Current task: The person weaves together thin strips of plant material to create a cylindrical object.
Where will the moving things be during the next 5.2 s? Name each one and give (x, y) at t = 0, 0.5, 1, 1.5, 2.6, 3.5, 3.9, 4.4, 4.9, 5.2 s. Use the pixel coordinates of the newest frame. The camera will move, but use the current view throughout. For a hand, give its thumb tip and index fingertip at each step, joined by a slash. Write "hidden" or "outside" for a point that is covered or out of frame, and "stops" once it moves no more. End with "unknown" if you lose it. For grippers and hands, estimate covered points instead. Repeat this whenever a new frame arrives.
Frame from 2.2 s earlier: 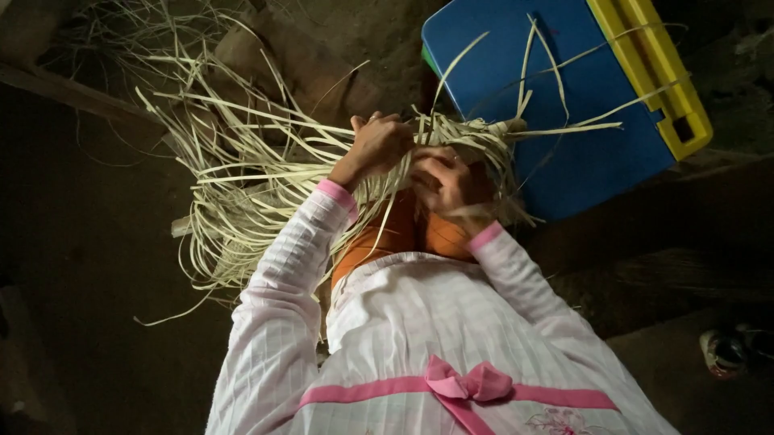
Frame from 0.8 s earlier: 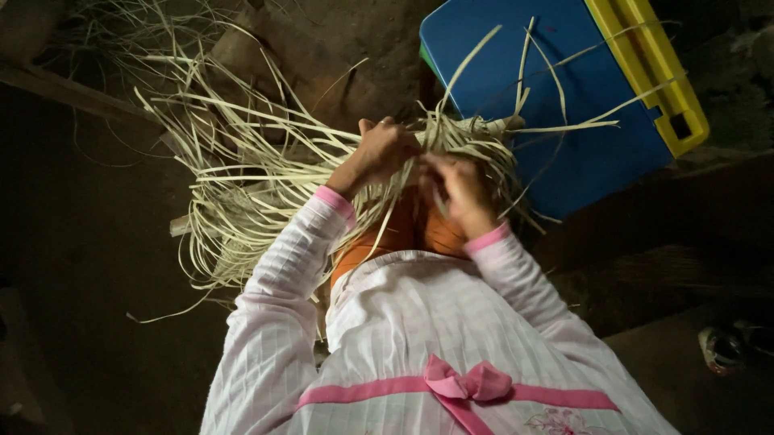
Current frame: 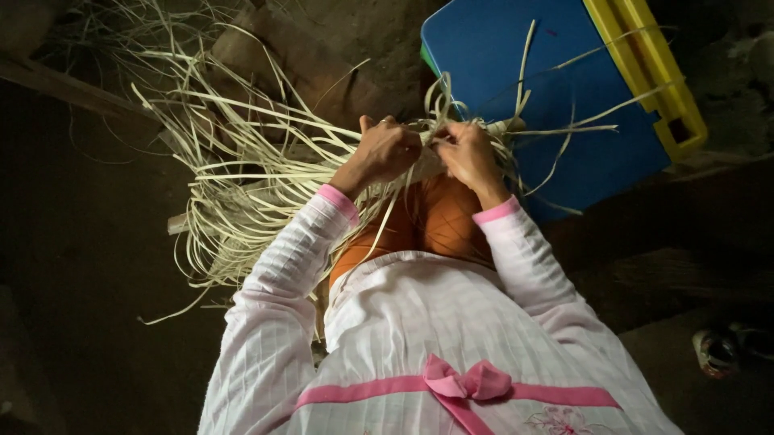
left hand: (419, 155)/(407, 159) (420, 155)/(421, 162) (427, 155)/(418, 161) (429, 156)/(427, 163) (430, 170)/(418, 168) (433, 172)/(429, 173) (435, 165)/(431, 171) (442, 172)/(428, 170) (436, 168)/(426, 168) (438, 164)/(429, 166)
right hand: (435, 145)/(427, 141) (428, 174)/(423, 171) (420, 181)/(426, 174) (427, 172)/(423, 174) (434, 175)/(440, 179) (442, 179)/(439, 175) (433, 184)/(432, 176) (461, 155)/(459, 157) (460, 160)/(455, 157) (440, 191)/(437, 188)

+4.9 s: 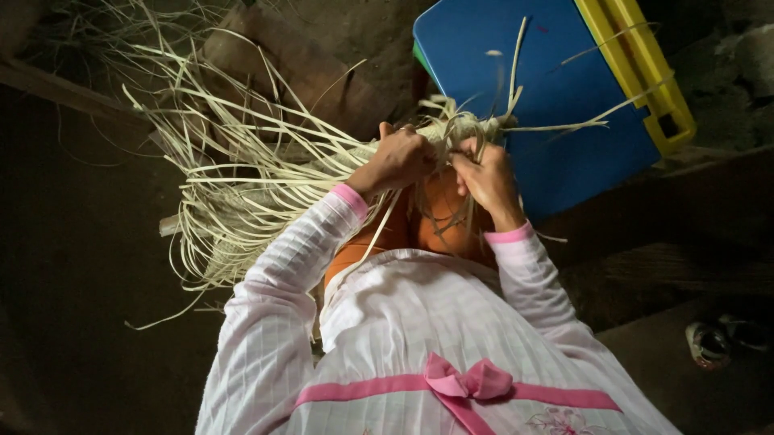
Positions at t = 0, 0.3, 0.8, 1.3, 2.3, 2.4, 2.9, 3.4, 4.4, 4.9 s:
woven straw cylinder with loose ends: (334, 176) (334, 176) (337, 178) (336, 177) (338, 175) (337, 175) (336, 174) (340, 179) (372, 179) (366, 178)
left hand: (432, 167)/(422, 167) (434, 163)/(425, 165) (441, 172)/(429, 171) (434, 170)/(429, 169) (437, 166)/(430, 164) (437, 167)/(429, 166) (440, 170)/(433, 168) (443, 165)/(433, 163) outside (447, 142)/(458, 118)
right hand: (456, 159)/(451, 156) (437, 190)/(434, 187) (479, 172)/(485, 182) (444, 178)/(439, 190) (455, 159)/(455, 154) (449, 154)/(459, 159) (447, 181)/(458, 194) (439, 190)/(441, 195) (464, 240)/(447, 240) (480, 243)/(457, 222)

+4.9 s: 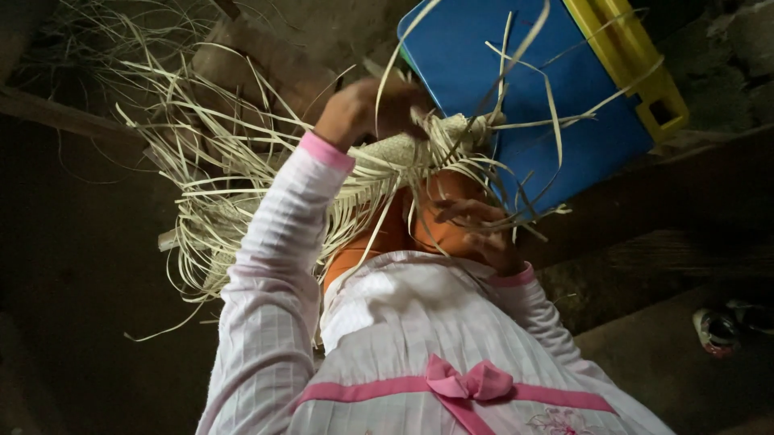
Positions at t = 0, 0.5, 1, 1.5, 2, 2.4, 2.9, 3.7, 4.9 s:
woven straw cylinder with loose ends: (351, 179) (335, 182) (340, 185) (340, 185) (332, 186) (327, 187) (334, 188) stops
left hand: (429, 139)/(439, 115) (449, 139)/(457, 112) (468, 234)/(461, 217) (468, 243)/(466, 216) (396, 199)/(410, 175) (425, 201)/(432, 186) (460, 241)/(468, 232) (447, 164)/(436, 158) (436, 153)/(431, 145)
right hand: (464, 237)/(442, 218) (462, 207)/(457, 209) (697, 204)/(664, 222) (739, 190)/outside (456, 162)/(450, 164) (459, 141)/(454, 146) (425, 220)/(415, 210) (503, 130)/(483, 107) (445, 143)/(447, 143)

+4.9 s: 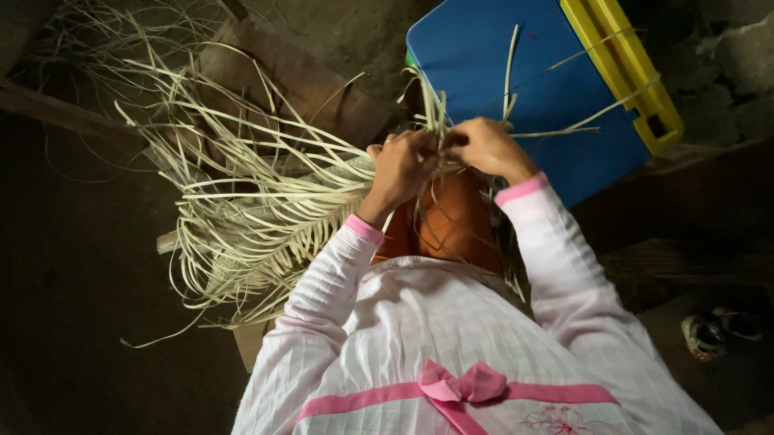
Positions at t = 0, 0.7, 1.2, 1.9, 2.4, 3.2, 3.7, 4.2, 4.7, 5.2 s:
woven straw cylinder with loose ends: (336, 192) (327, 191) (316, 197) (340, 184) (334, 185) (345, 181) (331, 189) stops
long thin straw strip: (509, 64) (509, 64) (509, 64) (509, 64) (579, 116) (674, 130) (440, 193) (442, 234) (396, 213) (333, 156)
left hand: (437, 162)/(432, 154) (401, 184)/(415, 177) (376, 160)/(384, 151) (438, 169)/(442, 166) (418, 176)/(427, 160) (356, 145)/(354, 155) (418, 210)/(425, 185) (440, 234)/(445, 222) (344, 185)/(357, 197) (256, 108)/(281, 115)
right hand: (446, 152)/(448, 152) (432, 158)/(420, 145) (518, 151)/(506, 140) (527, 175)/(526, 170) (559, 178)/(561, 173) (674, 153)/(661, 146) (504, 197)/(502, 191) (436, 239)/(431, 239) (433, 230)/(423, 230) (463, 222)/(457, 217)

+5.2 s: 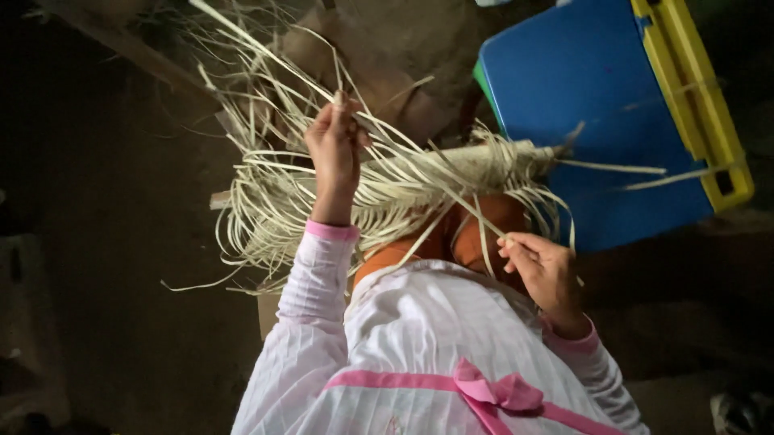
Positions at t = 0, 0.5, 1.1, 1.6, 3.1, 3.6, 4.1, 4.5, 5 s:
long thin straw strip: (405, 157) (357, 158) (243, 9) (499, 120) (498, 115) (462, 127) (502, 146) (498, 148) (467, 204)
left hand: (340, 100)/(360, 111) (236, 43)/(255, 45) outside (466, 168)/(478, 152) (520, 181)/(544, 183) (451, 90)/(476, 91) (508, 169)/(536, 173) (489, 120)/(515, 129) (423, 34)/(441, 34)
right hand: (510, 246)/(503, 240) (517, 283)/(505, 293) (452, 280)/(452, 280) (502, 187)/(492, 186) (527, 209)/(506, 195) (514, 253)/(502, 263) (530, 195)/(516, 175) (515, 210)/(497, 219) (508, 254)/(495, 255)

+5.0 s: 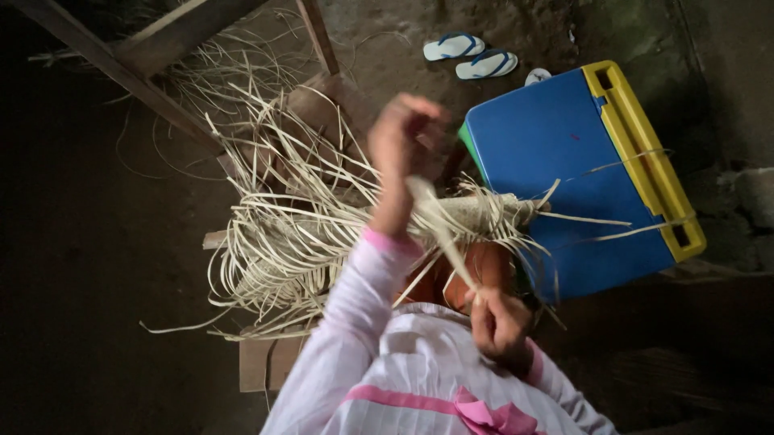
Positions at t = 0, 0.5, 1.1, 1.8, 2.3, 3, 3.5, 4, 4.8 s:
long thin straw strip: (447, 242) (465, 162) (474, 157) (449, 197) (479, 283) (443, 229) (371, 155) (410, 147) (441, 141)
left hand: (411, 106)/(425, 107) (477, 180)/(484, 185) (461, 155)/(468, 155) (427, 129)/(440, 142) (482, 281)/(478, 278) (423, 234)/(434, 221) (449, 154)/(451, 142) (529, 23)/(509, 49) (370, 120)/(375, 115)
right hand: (482, 288)/(471, 289) (482, 209)/(463, 206) (467, 224)/(463, 242) (473, 243)/(467, 257) (479, 292)/(484, 291) (542, 243)/(546, 244) (565, 368)/(590, 369) (663, 315)/(684, 326) (567, 197)/(559, 181)

